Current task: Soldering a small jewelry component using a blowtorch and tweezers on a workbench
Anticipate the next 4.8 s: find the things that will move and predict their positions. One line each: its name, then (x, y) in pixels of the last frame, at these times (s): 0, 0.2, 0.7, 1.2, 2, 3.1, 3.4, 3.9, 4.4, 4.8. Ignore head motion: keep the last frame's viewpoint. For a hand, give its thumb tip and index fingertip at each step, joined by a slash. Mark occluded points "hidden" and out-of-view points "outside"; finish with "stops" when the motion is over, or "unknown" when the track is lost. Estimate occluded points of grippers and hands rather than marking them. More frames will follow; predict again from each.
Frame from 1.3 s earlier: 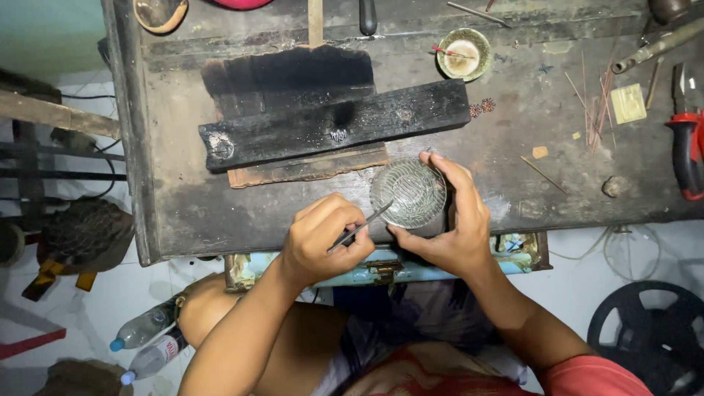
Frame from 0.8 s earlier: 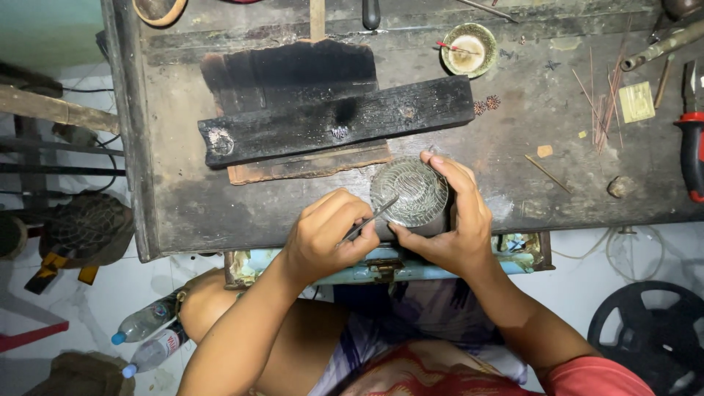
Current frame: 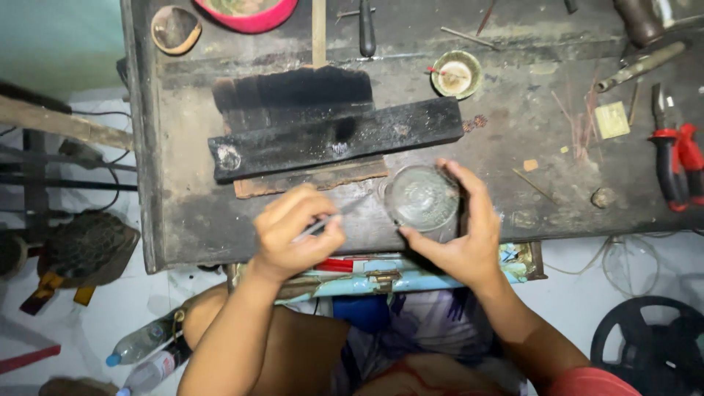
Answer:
round ribbed glass dish: (421, 198) (492, 159) (533, 137) stops
metal tweezers: (328, 219) (289, 193) (291, 177) (298, 175) (300, 173) (300, 174) (299, 195) (346, 219) stops
left hand: (343, 210)/(337, 216) (290, 182)/(287, 193) (286, 167)/(283, 172) (299, 165)/(297, 169) (302, 164)/(300, 168) (302, 163)/(299, 168) (309, 183)/(306, 186) (250, 234)/(247, 237) (158, 181)/(173, 188) (202, 367)/(203, 361)
right hand: (406, 224)/(454, 163) (465, 181)/(536, 127) (494, 159)/(553, 127) (303, 251)/(309, 185) (298, 259)/(305, 184) (297, 261)/(306, 184) (306, 261)/(318, 215) (377, 332)/(381, 328) outside/(352, 384) outside/(248, 365)

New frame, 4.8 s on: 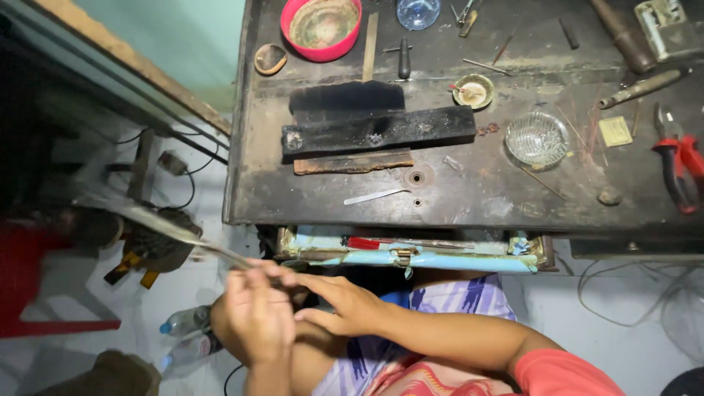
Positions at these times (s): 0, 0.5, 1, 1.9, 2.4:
metal blowtorch with bent nozzle: (176, 232) (370, 203) (437, 229) (420, 234) (411, 237)
red lighter: (361, 243) (361, 243) (365, 244) (361, 217) (382, 201)
left hand: (256, 270)/(257, 266) (354, 253)/(368, 243) (372, 251)/(368, 247) (375, 220)/(366, 215) (363, 177)/(389, 209)
right hand: (299, 317)/(287, 277) (389, 259)/(369, 253) (414, 285)/(403, 256) (405, 305)/(424, 260) (400, 304)/(419, 261)

